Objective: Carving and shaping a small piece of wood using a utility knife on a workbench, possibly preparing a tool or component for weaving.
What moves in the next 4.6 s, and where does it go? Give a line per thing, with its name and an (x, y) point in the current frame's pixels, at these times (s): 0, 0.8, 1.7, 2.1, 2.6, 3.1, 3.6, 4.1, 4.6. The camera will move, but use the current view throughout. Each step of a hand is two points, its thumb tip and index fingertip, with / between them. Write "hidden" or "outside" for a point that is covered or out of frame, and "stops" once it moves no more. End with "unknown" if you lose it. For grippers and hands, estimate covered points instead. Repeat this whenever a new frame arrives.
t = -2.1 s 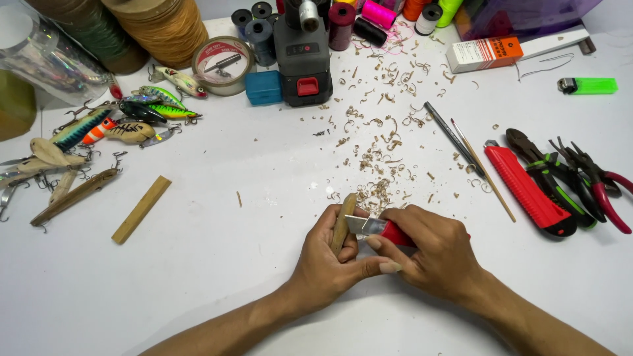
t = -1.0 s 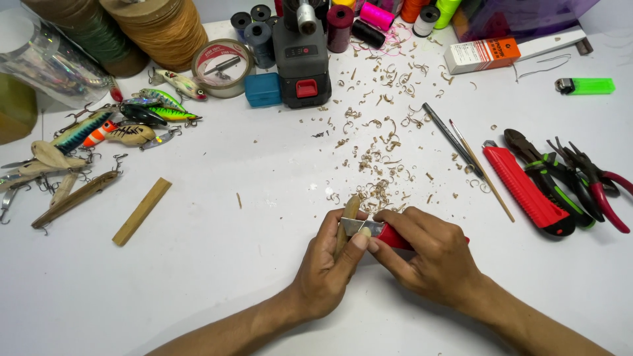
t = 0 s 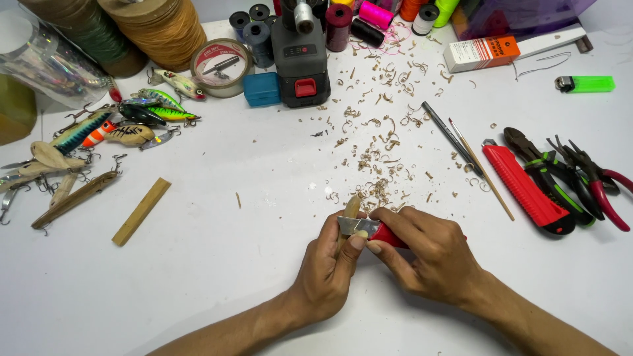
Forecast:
small carved wooden stick: (346, 226) (339, 229) (341, 227) (345, 228) (344, 230) (348, 231) (346, 234) (345, 238) (342, 239)
left hand: (360, 236)/(362, 206) (355, 232)/(357, 229) (352, 233)/(355, 200) (363, 229)/(360, 227) (366, 229)/(354, 227) (363, 231)/(376, 211) (363, 239)/(373, 209) (360, 238)/(369, 212) (359, 236)/(370, 225)

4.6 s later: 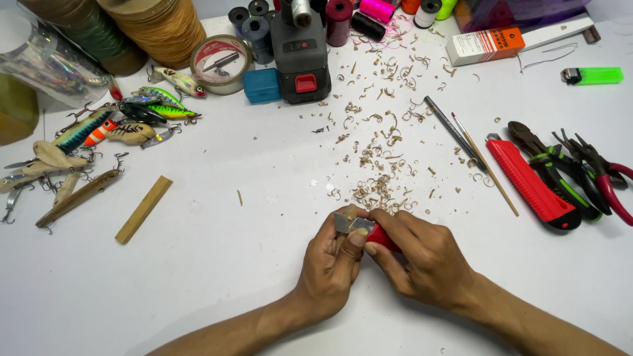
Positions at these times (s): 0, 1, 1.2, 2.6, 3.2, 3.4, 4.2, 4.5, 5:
red utility knife with exposed blade: (385, 237) (394, 227) (418, 208) (396, 238) (395, 239) (395, 239) (416, 216) stops
left hand: (360, 232)/(372, 221) (367, 230)/(366, 213) (380, 241)/(363, 219) (385, 252)/(377, 218) (384, 251)/(376, 219) (383, 250)/(376, 218) (328, 199)/(362, 221) (335, 200)/(357, 220) (339, 202)/(361, 214)
right hand: (372, 243)/(373, 213) (381, 230)/(381, 204) (402, 211)/(401, 193) (381, 248)/(379, 215) (383, 250)/(380, 217) (382, 250)/(378, 216) (394, 224)/(401, 196) stops

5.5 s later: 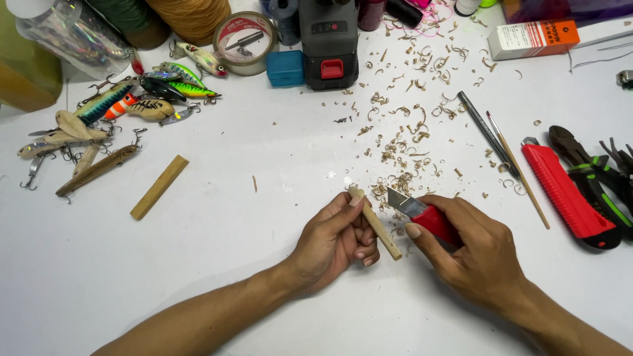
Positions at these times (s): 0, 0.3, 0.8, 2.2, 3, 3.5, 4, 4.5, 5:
small carved wooden stick: (377, 223) (382, 216) (387, 214) (403, 211) (389, 219) (379, 215) (376, 215) (377, 221) (370, 218)
red utility knife with exposed blade: (435, 222) (469, 230) (457, 226) (492, 209) (485, 213) (444, 229) (434, 233) (427, 247) (445, 216)
left hand: (362, 200)/(363, 211) (365, 200)/(359, 210) (368, 205)/(369, 213) (361, 197)/(393, 209) (383, 223)/(388, 223) (380, 223)/(390, 214) (380, 252)/(401, 203) (403, 267)/(409, 224) (330, 183)/(404, 217)
right hand: (413, 228)/(423, 201) (438, 252)/(450, 204) (426, 234)/(440, 226) (448, 213)/(451, 193) (464, 211)/(460, 192) (417, 236)/(427, 212) (409, 243)/(411, 212) (408, 260)/(397, 213) (432, 226)/(432, 194)

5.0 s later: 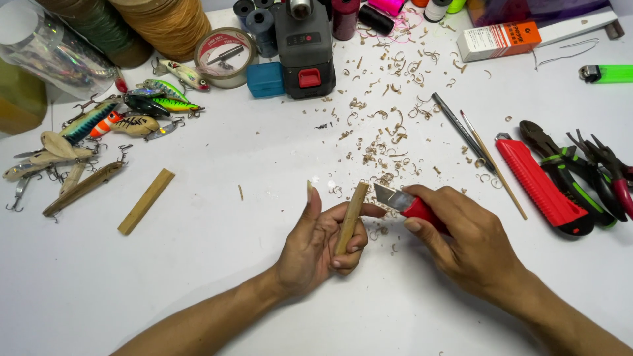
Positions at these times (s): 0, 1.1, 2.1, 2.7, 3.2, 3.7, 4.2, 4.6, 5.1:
red utility knife with exposed blade: (423, 213) (408, 232) stops
left hand: (310, 187)/(385, 216) (368, 235)/(381, 209) (368, 235)/(378, 213) (367, 233)/(370, 236) (366, 231)/(375, 227) (364, 231)/(369, 237) (364, 232)/(361, 244) (366, 230)/(350, 254) (365, 232)/(375, 213)
right hand: (412, 223)/(410, 192) (385, 241)/(391, 209) (385, 241)/(391, 212) (383, 240)/(392, 212) stops

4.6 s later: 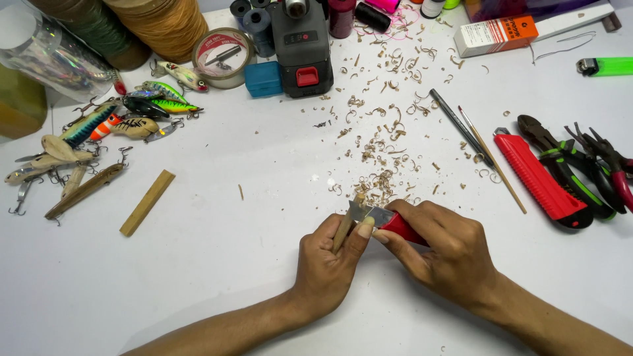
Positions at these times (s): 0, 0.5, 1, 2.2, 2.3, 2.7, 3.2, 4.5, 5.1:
red utility knife with exposed blade: (403, 227) (404, 225) (414, 215) (400, 228) (400, 229) (400, 230) (397, 228) stops
left hand: (367, 226)/(351, 250) (366, 228)/(375, 209) (367, 227)/(368, 214) (368, 232)/(375, 226) (366, 234)/(377, 206) (368, 232)/(378, 216) (366, 228)/(374, 225) (368, 224)/(368, 234) (372, 215)/(355, 241)
right hand: (378, 234)/(392, 209) (382, 233)/(393, 209) (393, 222)/(398, 199) (381, 238)/(386, 209) (381, 239)/(384, 209) (380, 239)/(384, 212) (378, 238)/(386, 211) (377, 232)/(388, 210) (380, 224)/(389, 207)

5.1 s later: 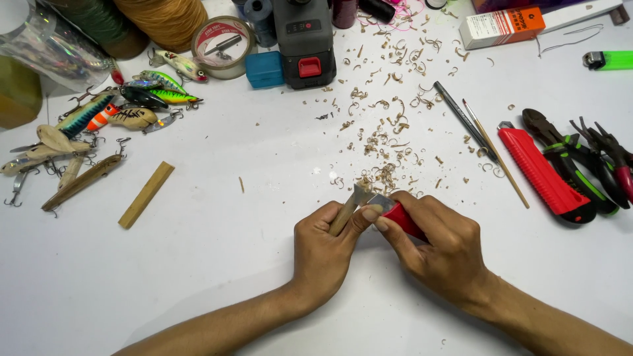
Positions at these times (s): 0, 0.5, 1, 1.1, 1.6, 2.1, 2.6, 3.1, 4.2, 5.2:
small carved wooden stick: (346, 212) (351, 206) (361, 209) (362, 209) (361, 208) (361, 208) (357, 212) (350, 213) (346, 215) (341, 204)
red utility knife with exposed blade: (403, 219) (434, 198) (409, 219) (409, 220) (406, 223) (407, 223) (406, 222) (400, 222) (401, 221) (406, 210)
left hand: (375, 209)/(358, 235) (386, 235)/(348, 233) (374, 227)/(384, 212) (367, 221)/(386, 211) (375, 227)/(382, 196) (376, 229)/(385, 199) (374, 224)/(381, 220) (368, 221)/(366, 229) (370, 212)/(348, 239) (374, 200)/(329, 230)
right hand: (384, 217)/(393, 201) (412, 199)/(421, 180) (386, 230)/(395, 201) (384, 230)/(395, 201) (386, 234)/(389, 203) (386, 234)/(388, 201) (386, 231)/(393, 203) (380, 228)/(389, 201) (380, 222)/(390, 202) (383, 207)/(400, 215)

